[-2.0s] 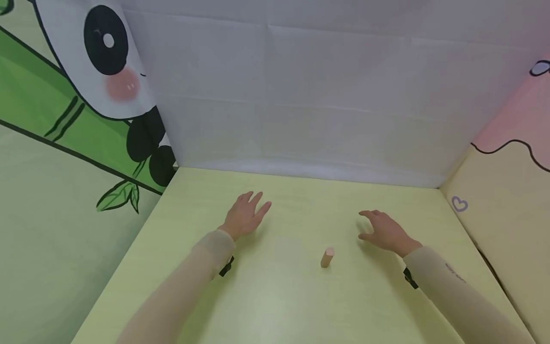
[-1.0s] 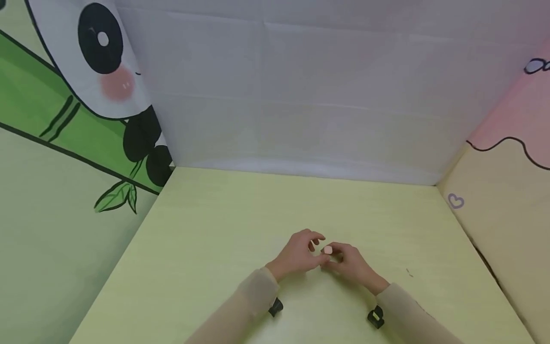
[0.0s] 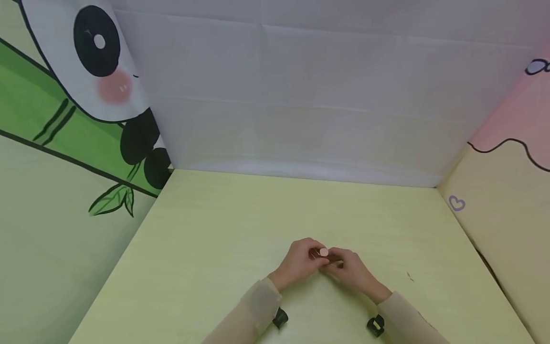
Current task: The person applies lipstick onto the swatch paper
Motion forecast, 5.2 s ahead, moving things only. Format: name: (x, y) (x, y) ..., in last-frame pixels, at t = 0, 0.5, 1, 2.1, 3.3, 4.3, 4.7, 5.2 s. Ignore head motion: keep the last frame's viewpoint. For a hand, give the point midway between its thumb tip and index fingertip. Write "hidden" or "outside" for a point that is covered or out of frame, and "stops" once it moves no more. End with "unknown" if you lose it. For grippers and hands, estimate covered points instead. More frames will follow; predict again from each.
rose-gold lipstick tube: (323, 261) (326, 256) (328, 259) (339, 257) (338, 258) (331, 256) (333, 257) (326, 251)
rose-gold lipstick cap: (324, 252) (318, 251) (318, 254) (310, 248) (315, 257) hidden hidden (314, 263)
left hand: (320, 256) (316, 255) (316, 257) (306, 245) (310, 258) (319, 252) (321, 252) (318, 245)
right hand: (312, 261) (313, 259) (314, 261) (327, 260) (326, 261) (320, 259) (320, 258) (319, 254)

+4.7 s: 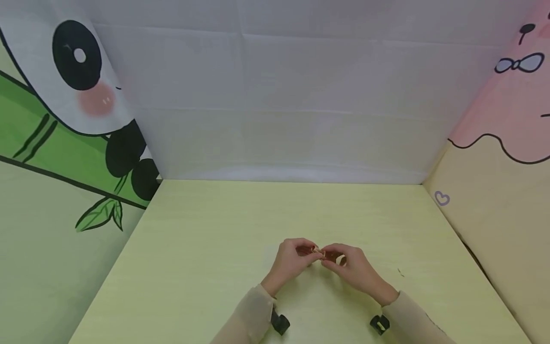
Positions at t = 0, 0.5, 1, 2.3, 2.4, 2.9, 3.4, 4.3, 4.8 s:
rose-gold lipstick tube: (325, 254) (318, 249) (315, 248) (309, 250) stops
left hand: (313, 251) (309, 244) (306, 240) (302, 240) (302, 239) (302, 238) stops
right hand: (312, 256) (310, 252) (304, 255) (301, 254) (302, 254) (303, 253) (303, 251) (299, 253) (302, 249)

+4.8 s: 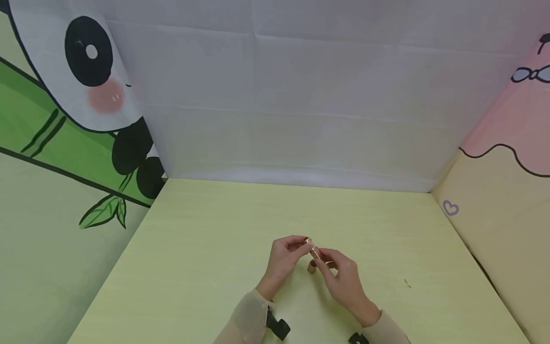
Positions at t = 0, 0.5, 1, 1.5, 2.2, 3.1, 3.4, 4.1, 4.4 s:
rose-gold lipstick tube: (315, 252) (316, 252) (315, 254) (317, 253) (316, 251) (305, 245) (301, 245) (293, 247) (291, 248)
left hand: (304, 241) (304, 242) (304, 242) (304, 242) (304, 240) (270, 253) stops
right hand: (307, 255) (307, 257) (307, 257) (308, 257) (309, 255) (298, 245) (292, 246) (280, 247) (278, 247)

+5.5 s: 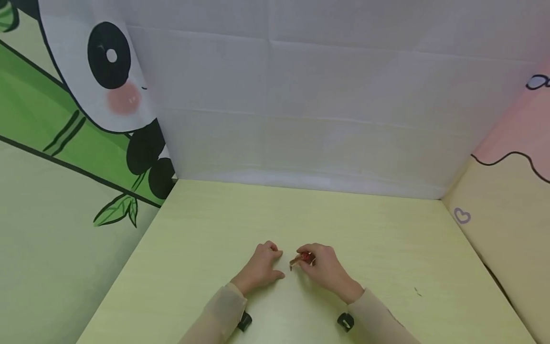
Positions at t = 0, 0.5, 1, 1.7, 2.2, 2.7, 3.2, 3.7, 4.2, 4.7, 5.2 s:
rose-gold lipstick tube: (300, 258) (314, 257) (318, 247) (322, 247) (322, 248) (319, 253) (316, 255) stops
left hand: (276, 263) (276, 263) (298, 246) (307, 244) (308, 241) (309, 241) (307, 241) stops
right hand: (290, 256) (304, 256) (311, 249) (316, 249) (316, 251) (313, 253) (309, 256) stops

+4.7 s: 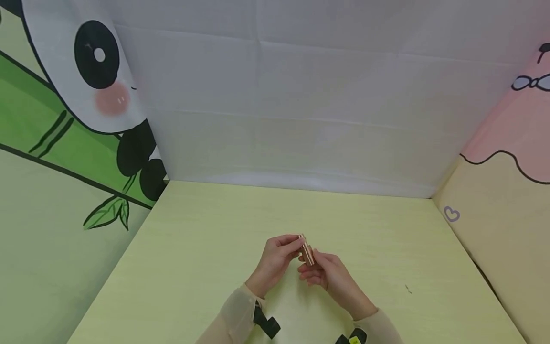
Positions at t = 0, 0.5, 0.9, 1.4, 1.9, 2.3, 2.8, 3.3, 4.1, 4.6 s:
rose-gold lipstick tube: (307, 251) (307, 250) (310, 250) (310, 250) (310, 250) (312, 250) (319, 249) (325, 250) (328, 254) (330, 255)
rose-gold lipstick cap: (314, 272) (314, 272) (314, 272) (314, 272) (314, 272) (314, 272) (314, 272) (315, 269) (315, 267) (309, 261)
left hand: (297, 239) (297, 238) (297, 239) (298, 238) (298, 238) (300, 239) (304, 244) (308, 263) (310, 268) (306, 260)
right hand: (298, 254) (301, 253) (302, 254) (302, 250) (303, 250) (306, 249) (314, 249) (320, 249) (324, 253) (326, 254)

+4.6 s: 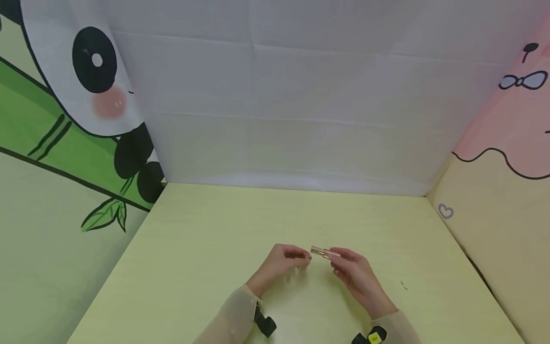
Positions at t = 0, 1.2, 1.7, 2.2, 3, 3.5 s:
rose-gold lipstick tube: (326, 253) (325, 256) (324, 257) (318, 259) (318, 268) (316, 270)
rose-gold lipstick cap: (304, 258) (305, 255) (311, 256) (309, 252) (317, 260) (315, 262)
left hand: (302, 258) (301, 251) (305, 254) (306, 254) (313, 262) (311, 264)
right hand: (321, 252) (316, 252) (313, 255) (310, 260) (304, 269) (303, 270)

